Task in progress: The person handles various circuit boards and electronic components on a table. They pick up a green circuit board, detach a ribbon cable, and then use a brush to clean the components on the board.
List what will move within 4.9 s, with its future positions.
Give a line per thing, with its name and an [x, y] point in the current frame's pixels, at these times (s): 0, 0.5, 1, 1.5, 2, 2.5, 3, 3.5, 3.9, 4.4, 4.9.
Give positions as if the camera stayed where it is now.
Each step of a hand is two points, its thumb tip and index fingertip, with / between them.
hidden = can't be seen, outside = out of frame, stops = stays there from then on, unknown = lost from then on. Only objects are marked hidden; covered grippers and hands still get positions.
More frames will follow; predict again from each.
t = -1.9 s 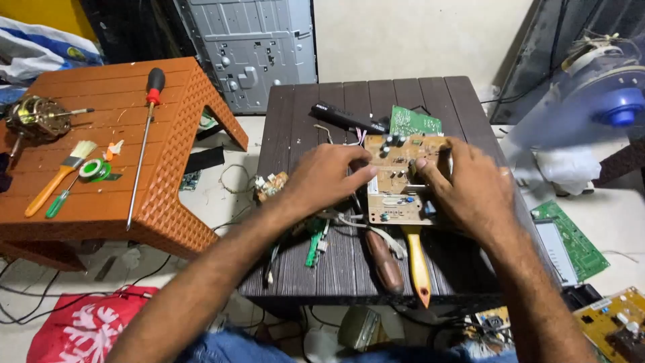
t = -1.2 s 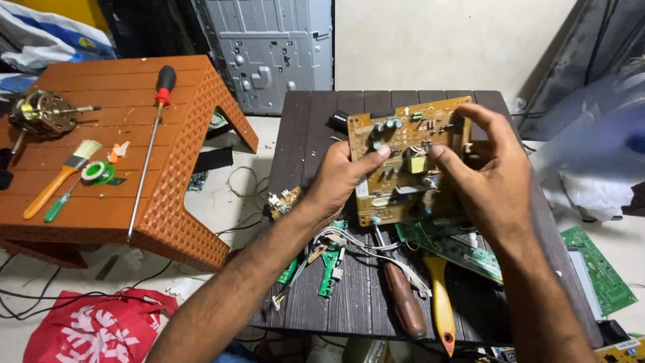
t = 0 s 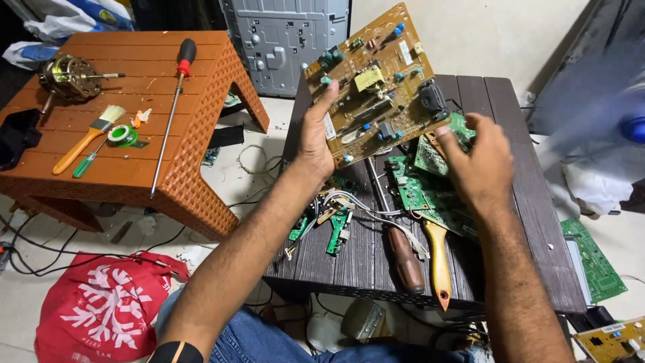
large brown power board with yellow transformer: [375, 87] [335, 79] [344, 91] [336, 83] [332, 81] [337, 91] [347, 104] [344, 104] [342, 99] [358, 130] [358, 142]
long narrow brown board with green underside: [435, 139] [429, 134] [464, 105] [440, 93] [412, 80] [389, 143] [394, 143] [403, 149] [411, 138] [442, 124] [402, 123]
medium brown board with green underside: [443, 146] [432, 145] [463, 125] [466, 121] [396, 102] [400, 168] stops
left hand: [328, 91]/[329, 88] [313, 71]/[312, 73] [314, 87]/[314, 83] [304, 83]/[305, 78] [298, 84]/[297, 78] [309, 84]/[301, 88] [322, 92]/[315, 104] [317, 94]/[309, 103] [312, 93]/[309, 91] [341, 114]/[325, 103] [355, 123]/[363, 85]
right hand: [439, 128]/[464, 119] [395, 172]/[444, 121] [470, 122]/[477, 96] [507, 112]/[500, 101] [407, 90]/[399, 74] [412, 175]/[410, 125] [416, 162]/[414, 122] [426, 169]/[419, 134] [460, 124]/[452, 129] [500, 112]/[490, 125] [453, 140]/[452, 129]

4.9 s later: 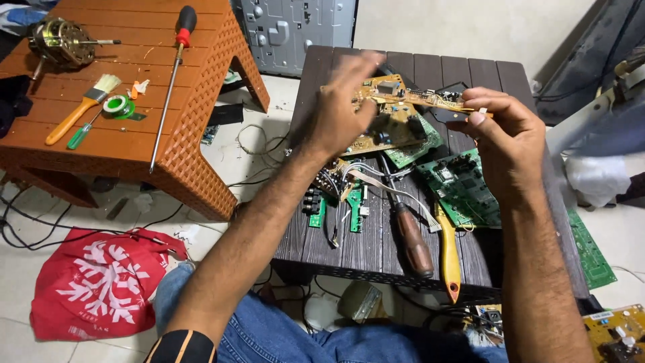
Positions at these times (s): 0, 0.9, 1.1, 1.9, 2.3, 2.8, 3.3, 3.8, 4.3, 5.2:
long narrow brown board with green underside: [418, 98] [361, 48] [328, 57] [264, 55] [342, 62] [379, 93] [386, 115] [377, 148] [342, 145] [342, 145]
small brown board with wires and green strips: [335, 187] [335, 187] [313, 169] [337, 200] [523, 113] [466, 96] [488, 96] stops
square green main board: [464, 187] [464, 187] [464, 187] [464, 187] [464, 187] [464, 187] [454, 191] [498, 195] [490, 161] [395, 109]
narrow green and white board with ribbon cable: [486, 216] [486, 216] [486, 216] [486, 216] [486, 216] [486, 216] [488, 226] [491, 238] [464, 216] [397, 144]
left hand: [367, 98]/[379, 57] [348, 61]/[355, 62] [313, 64]/[317, 76] [254, 45]/[259, 49] [329, 80]/[337, 82] [366, 107]/[369, 103] [363, 113]/[369, 119] [366, 125]/[368, 120] [423, 186]/[434, 119] [385, 148]/[379, 108]
right hand: [471, 118]/[471, 106] [293, 221]/[321, 155] [306, 216]/[325, 167] [353, 241]/[348, 182] [540, 182]/[538, 166] [478, 129]/[476, 83] [438, 172]/[451, 154] [534, 179]/[535, 148] [558, 144]/[522, 104] [411, 164]/[457, 107]

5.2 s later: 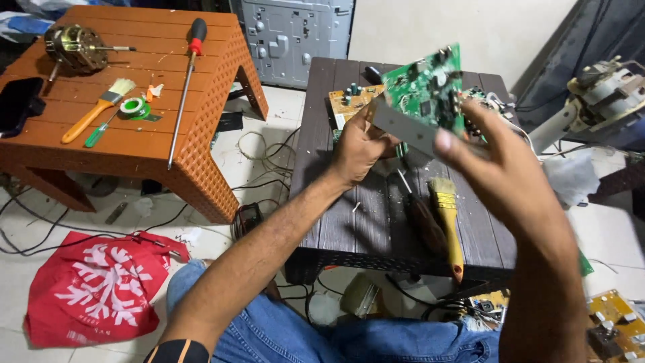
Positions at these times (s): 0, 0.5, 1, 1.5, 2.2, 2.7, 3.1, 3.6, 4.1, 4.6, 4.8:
square green main board: [425, 93] [419, 122] [423, 140] [423, 168] [420, 171] [430, 166] [427, 169] [419, 169] [415, 171] stops
narrow green and white board with ribbon cable: [415, 131] [425, 111] [442, 96] [443, 102] [435, 110] [451, 106] [449, 110] [441, 113] [439, 114] [434, 117] [434, 117]
left hand: [398, 139]/[393, 103] [401, 128]/[382, 127] [401, 128]/[406, 109] [400, 141]/[411, 127] [412, 132]/[415, 129] [391, 99]/[390, 89] [458, 49]/[445, 51] [433, 67]/[436, 57] [431, 64]/[428, 40] [427, 60]/[432, 48] [428, 62]/[430, 49]
right hand: [438, 140]/[467, 98] [450, 147]/[464, 147] [471, 115]/[466, 131] [479, 93]/[478, 110] [474, 101]/[468, 113] [492, 100]/[485, 115] [487, 104]/[481, 117] [477, 105]/[471, 118] [474, 107]/[468, 119] stops

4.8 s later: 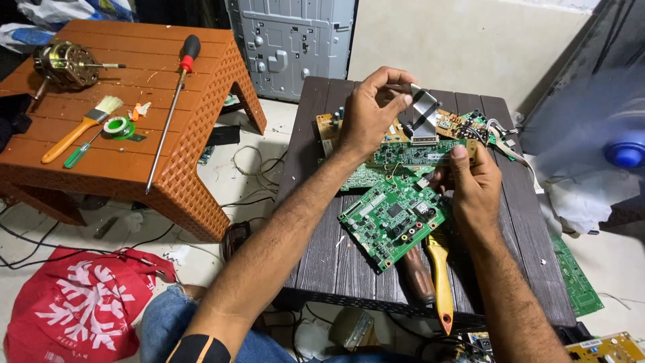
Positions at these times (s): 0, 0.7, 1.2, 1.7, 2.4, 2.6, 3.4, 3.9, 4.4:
narrow green and white board with ribbon cable: [419, 153] [423, 164] [430, 166] [435, 174] [439, 178] [438, 177] [447, 165] [392, 131] [382, 151]
left hand: [411, 97]/[412, 84] [430, 118]/[440, 106] [439, 115]/[449, 103] [441, 152]/[450, 148] [436, 158]/[449, 150] [439, 160]/[452, 152] [444, 106]/[443, 125] [401, 93]/[411, 112] [423, 93]/[413, 126]
right hand: [457, 148]/[450, 163] [444, 134]/[443, 144] [436, 138]/[436, 131] [443, 144]/[456, 131] [479, 143]/[479, 136] [475, 151]/[482, 145] [498, 134]/[488, 136] [444, 150]/[448, 137] [446, 150]/[482, 113]

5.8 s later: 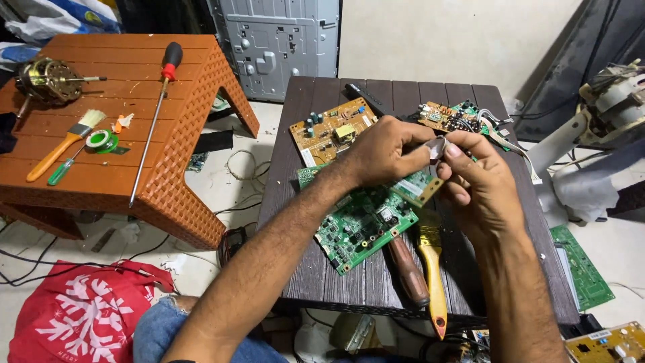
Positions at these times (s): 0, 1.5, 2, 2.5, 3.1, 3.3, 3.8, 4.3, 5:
square green main board: [363, 224] [363, 224] [363, 224] [363, 224] [363, 224] [363, 224] [363, 224] [363, 224] [402, 207]
narrow green and white board with ribbon cable: [411, 184] [423, 191] [414, 166] [413, 189] [391, 182] [392, 186] [393, 190] [399, 166] [409, 145]
left hand: [435, 149]/[428, 163] [441, 148]/[431, 168] [431, 129]/[423, 153] [439, 156]/[436, 168] [438, 164]/[441, 169] [439, 168]/[446, 164] [448, 170]/[447, 170] [439, 126]/[438, 139] [408, 90]/[425, 68]
right hand: [449, 146]/[451, 136] [448, 149]/[446, 147] [442, 151]/[461, 118] [469, 139]/[459, 152] [474, 138]/[467, 155] [469, 143]/[468, 157] [463, 143]/[465, 159] [503, 131]/[454, 146] [439, 154]/[453, 156]

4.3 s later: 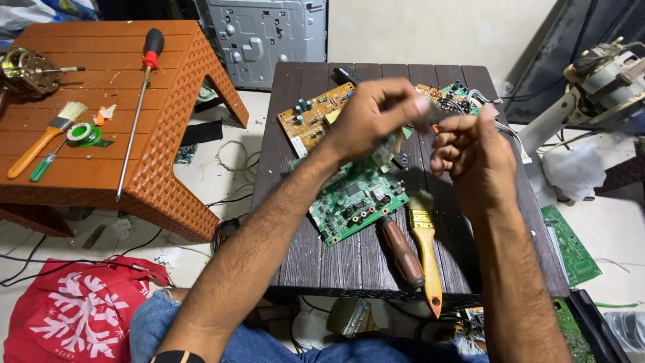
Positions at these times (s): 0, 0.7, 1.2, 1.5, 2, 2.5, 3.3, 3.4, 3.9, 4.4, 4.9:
square green main board: [357, 200] [390, 184] [384, 186] [366, 187] stops
narrow green and white board with ribbon cable: [388, 146] [398, 125] [404, 136] [400, 131] [394, 133] [392, 131] [409, 143] [410, 143] [413, 151] [408, 158] [409, 160]
left hand: [426, 104]/[426, 117] [394, 68]/[411, 45] [397, 95]/[402, 64] [382, 73]/[399, 79] [366, 64]/[376, 78] [365, 64]/[366, 84] [430, 110]/[429, 117] [430, 110]/[428, 118] [431, 108]/[414, 127] stops
right hand: [491, 107]/[443, 125] [428, 133]/[442, 135] [437, 131]/[445, 130] [439, 135]/[441, 121] [431, 136]/[429, 129] [432, 135]/[433, 119] [440, 126]/[440, 120] [440, 126]/[440, 120] [442, 129]/[441, 124] [438, 130]/[435, 124] [444, 132]/[440, 124]

